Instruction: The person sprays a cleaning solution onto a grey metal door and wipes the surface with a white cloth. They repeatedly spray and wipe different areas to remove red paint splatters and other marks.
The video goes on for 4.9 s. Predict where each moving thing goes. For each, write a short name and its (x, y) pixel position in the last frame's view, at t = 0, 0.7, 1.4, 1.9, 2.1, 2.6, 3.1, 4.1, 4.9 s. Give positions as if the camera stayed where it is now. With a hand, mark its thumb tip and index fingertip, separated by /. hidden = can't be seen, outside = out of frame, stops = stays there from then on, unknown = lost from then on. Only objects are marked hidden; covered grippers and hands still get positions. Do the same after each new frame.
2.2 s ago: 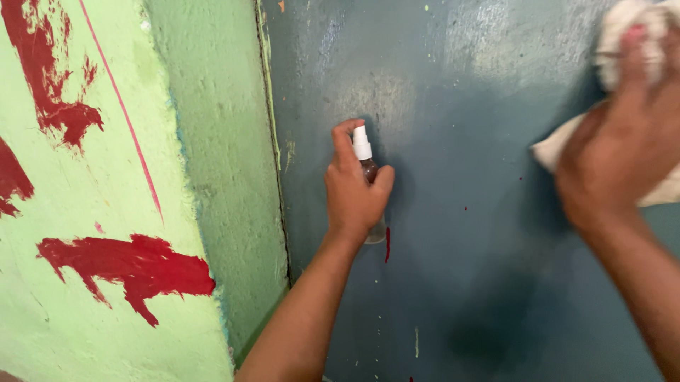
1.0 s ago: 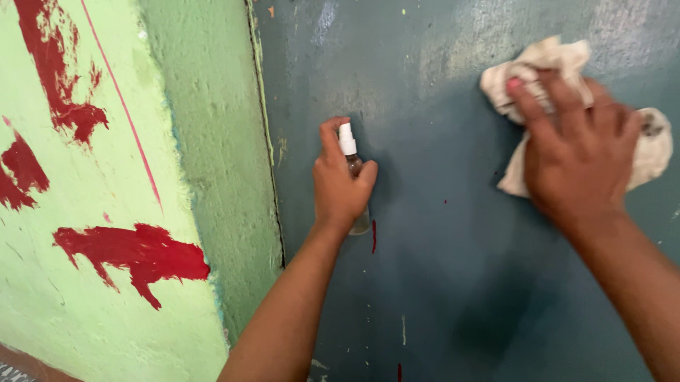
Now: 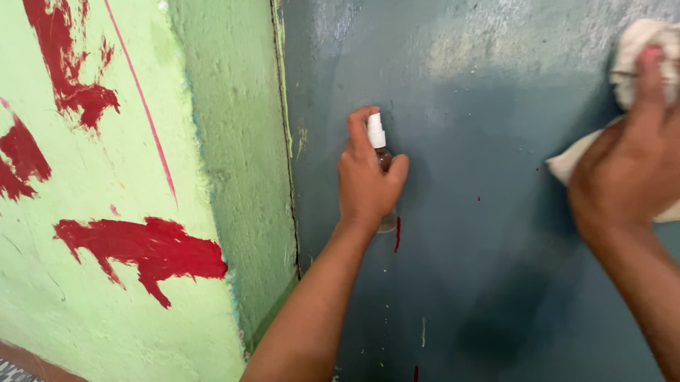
small clear spray bottle: (382, 168) (382, 165) (378, 168) (383, 168) (444, 201) (467, 212) (465, 217) (407, 213) (405, 212)
white cloth: hidden (488, 168) (668, 141) outside outside outside outside (660, 181) (640, 178)
left hand: (394, 157)/(371, 110) (396, 153)/(370, 110) (388, 155)/(368, 111) (401, 155)/(377, 115) (456, 191)/(441, 145) (472, 207)/(465, 159) (467, 207)/(462, 170) (417, 202)/(405, 164) (415, 200)/(402, 161)

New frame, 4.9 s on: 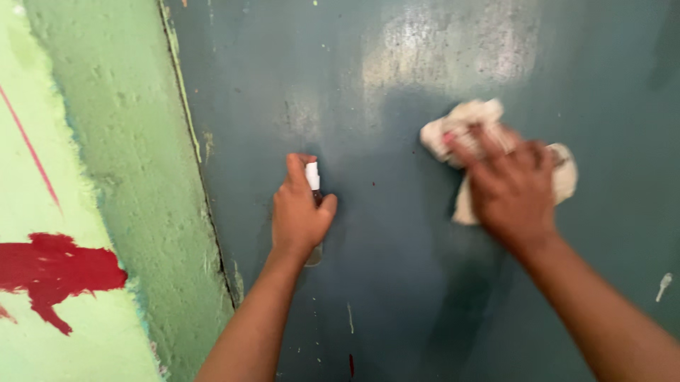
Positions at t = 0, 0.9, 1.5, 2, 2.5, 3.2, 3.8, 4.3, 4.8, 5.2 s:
white cloth: (494, 157) (437, 149) (392, 184) (612, 125) (596, 153) (390, 198) (579, 130) (496, 164) (429, 191) (385, 210)
right hand: (478, 166)/(456, 140) (413, 155)/(400, 114) (378, 199)/(351, 171) (598, 145)/(595, 104) (589, 163)/(597, 111) (373, 210)/(350, 181) (564, 146)/(553, 105) unknown

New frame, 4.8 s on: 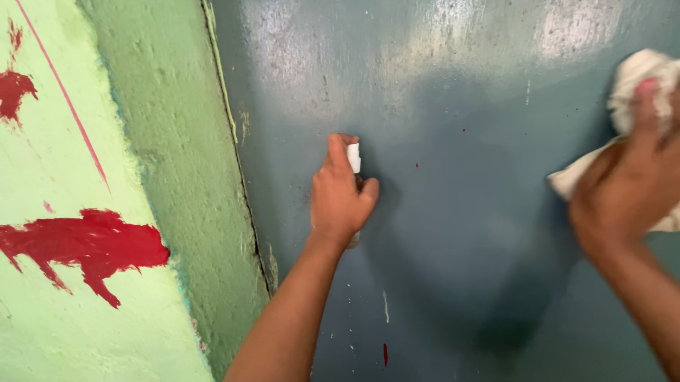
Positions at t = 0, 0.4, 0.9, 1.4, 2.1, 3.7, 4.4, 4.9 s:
white cloth: (486, 171) (433, 191) (518, 145) (613, 95) (604, 104) stops

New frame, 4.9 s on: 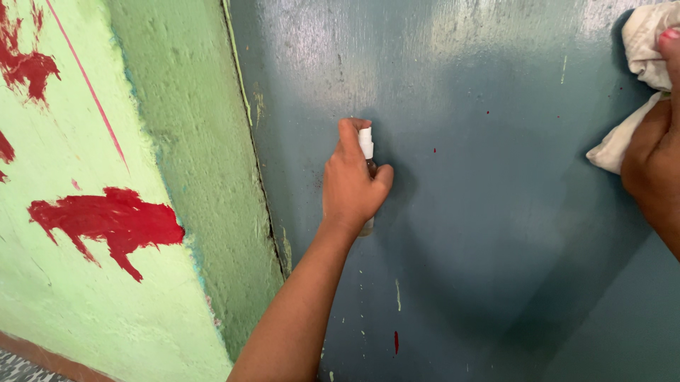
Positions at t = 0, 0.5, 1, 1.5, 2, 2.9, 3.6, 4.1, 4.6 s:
white cloth: (650, 87) (651, 88) (657, 85) (663, 79) (664, 78) (654, 81) (593, 129) (560, 153) (420, 242)
right hand: (660, 97)/(658, 50) (662, 98)/(658, 51) (667, 94)/(663, 47) (678, 107)/(671, 64) outside/(671, 67) (656, 91)/(650, 50) unknown

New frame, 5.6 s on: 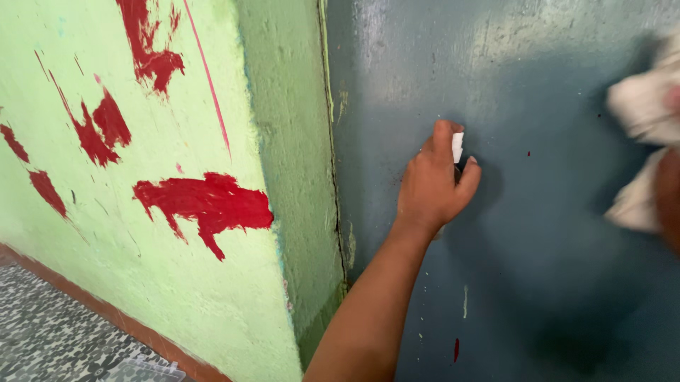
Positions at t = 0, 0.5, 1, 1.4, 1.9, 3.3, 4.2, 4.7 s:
small clear spray bottle: (455, 179) (456, 178) (457, 178) (455, 179) (454, 179) (450, 179) (385, 210) (379, 219)
white cloth: (523, 190) (542, 149) (584, 119) (619, 92) (622, 95) (505, 250) (518, 127) (454, 247)
left hand: (470, 161)/(454, 131) (470, 164)/(456, 128) (466, 168)/(455, 131) (467, 167)/(456, 129) (466, 167)/(454, 129) (463, 148)/(453, 132) (392, 187)/(385, 162) (388, 193)/(382, 171)

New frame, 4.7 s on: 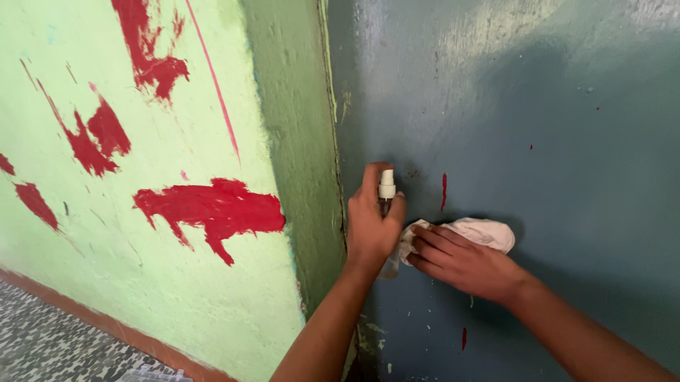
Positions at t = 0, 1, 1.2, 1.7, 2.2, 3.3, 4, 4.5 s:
small clear spray bottle: (388, 216) (387, 208) (386, 203) (365, 218) (358, 223) (376, 259) (541, 223) (576, 220)
white cloth: (459, 240) (536, 78) (536, 79) (433, 224) (436, 146) (420, 188) outside outside
left hand: (396, 191)/(389, 169) (381, 162)/(381, 164) (375, 157)/(378, 158) (351, 171)/(357, 165) (345, 175)/(353, 169) (368, 216)/(378, 210) (545, 163)/(543, 163) (574, 164)/(574, 157)
right hand: (444, 261)/(409, 244) (506, 89)/(495, 61) (505, 92)/(494, 65) (414, 243)/(387, 229) (420, 173)/(399, 159) (407, 208)/(379, 186) outside outside

